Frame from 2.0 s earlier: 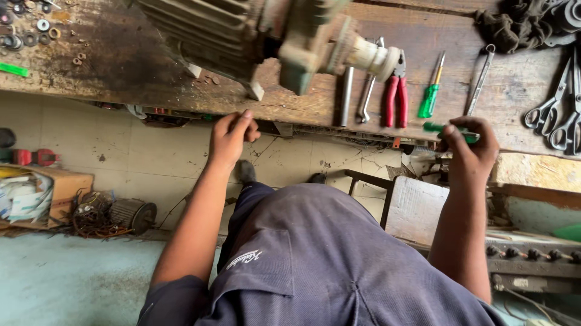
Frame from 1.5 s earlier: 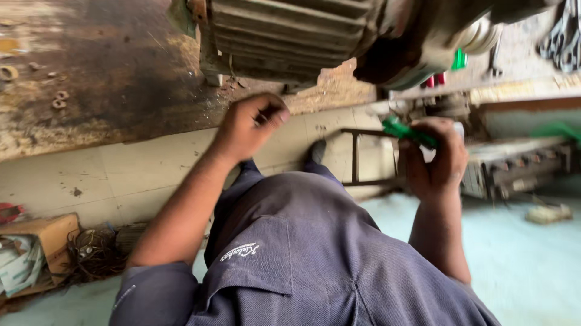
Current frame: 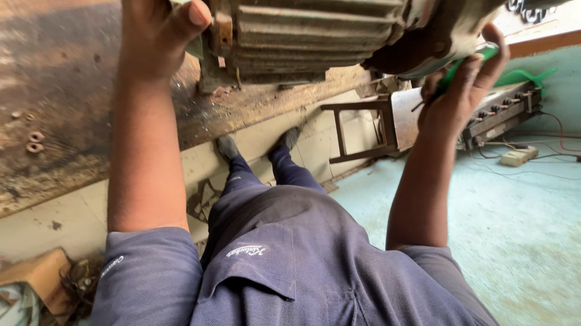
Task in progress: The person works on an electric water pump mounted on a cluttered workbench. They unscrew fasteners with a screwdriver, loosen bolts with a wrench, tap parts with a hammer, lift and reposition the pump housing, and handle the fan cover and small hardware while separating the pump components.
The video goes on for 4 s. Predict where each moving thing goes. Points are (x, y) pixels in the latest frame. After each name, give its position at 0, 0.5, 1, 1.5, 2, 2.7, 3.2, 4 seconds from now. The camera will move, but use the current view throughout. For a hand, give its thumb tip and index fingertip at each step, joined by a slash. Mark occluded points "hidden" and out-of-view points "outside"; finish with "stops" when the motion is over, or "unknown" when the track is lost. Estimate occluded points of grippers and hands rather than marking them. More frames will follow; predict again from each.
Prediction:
electric water pump: (363, 32) outside outside outside (362, 31) (297, 51) (231, 35) outside
green-handled screwdriver with dark shaft: (458, 72) (446, 29) outside outside hidden hidden hidden outside
left hand: (201, 17)/outside (198, 46)/outside (251, 101)/(167, 16) outside outside (116, 87)/outside (390, 65)/(382, 3) (248, 113)/(146, 59)
right hand: (484, 67)/(485, 41) (453, 51)/(443, 14) outside (444, 3)/outside (465, 22)/(457, 0) outside outside outside

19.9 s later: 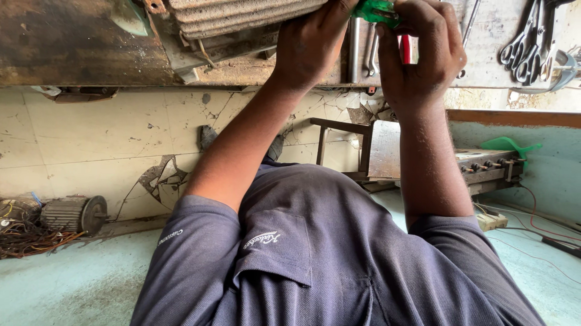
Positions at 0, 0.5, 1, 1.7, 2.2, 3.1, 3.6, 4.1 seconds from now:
green-handled screwdriver with dark shaft: (374, 11) (376, 14) (360, 15) (348, 6) (342, 1) hidden hidden hidden
ball-peen hammer with steel handle: (354, 48) (354, 48) (354, 48) (354, 48) (363, 13) (411, 96) (402, 97) (412, 90)
right hand: (386, 19)/(400, 7) (386, 28)/(415, 6) (425, 61)/(444, 53) (451, 31)/(470, 25) (351, 34)/(369, 5) (400, 106)/(404, 107) (390, 108)/(393, 107) (396, 110)/(401, 104)

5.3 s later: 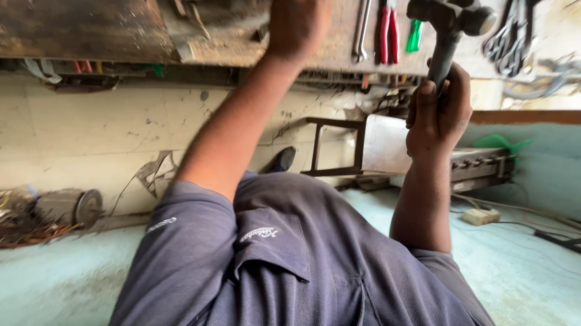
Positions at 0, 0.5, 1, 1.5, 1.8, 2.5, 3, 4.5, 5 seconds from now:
green-handled screwdriver with dark shaft: hidden hidden hidden (343, 94) (363, 106) outside (336, 38) (393, 26) (376, 69)
ball-peen hammer with steel handle: (441, 59) (447, 87) (444, 82) (392, 65) (387, 80) (446, 80) (444, 85) (468, 81) (472, 79)
right hand: (431, 82)/(433, 68) (408, 105)/(413, 94) (409, 105)/(415, 93) (354, 101)/(377, 83) (355, 105)/(384, 101) (432, 114)/(432, 94) (421, 103)/(424, 86) (448, 102)/(489, 70) (454, 100)/(475, 88)

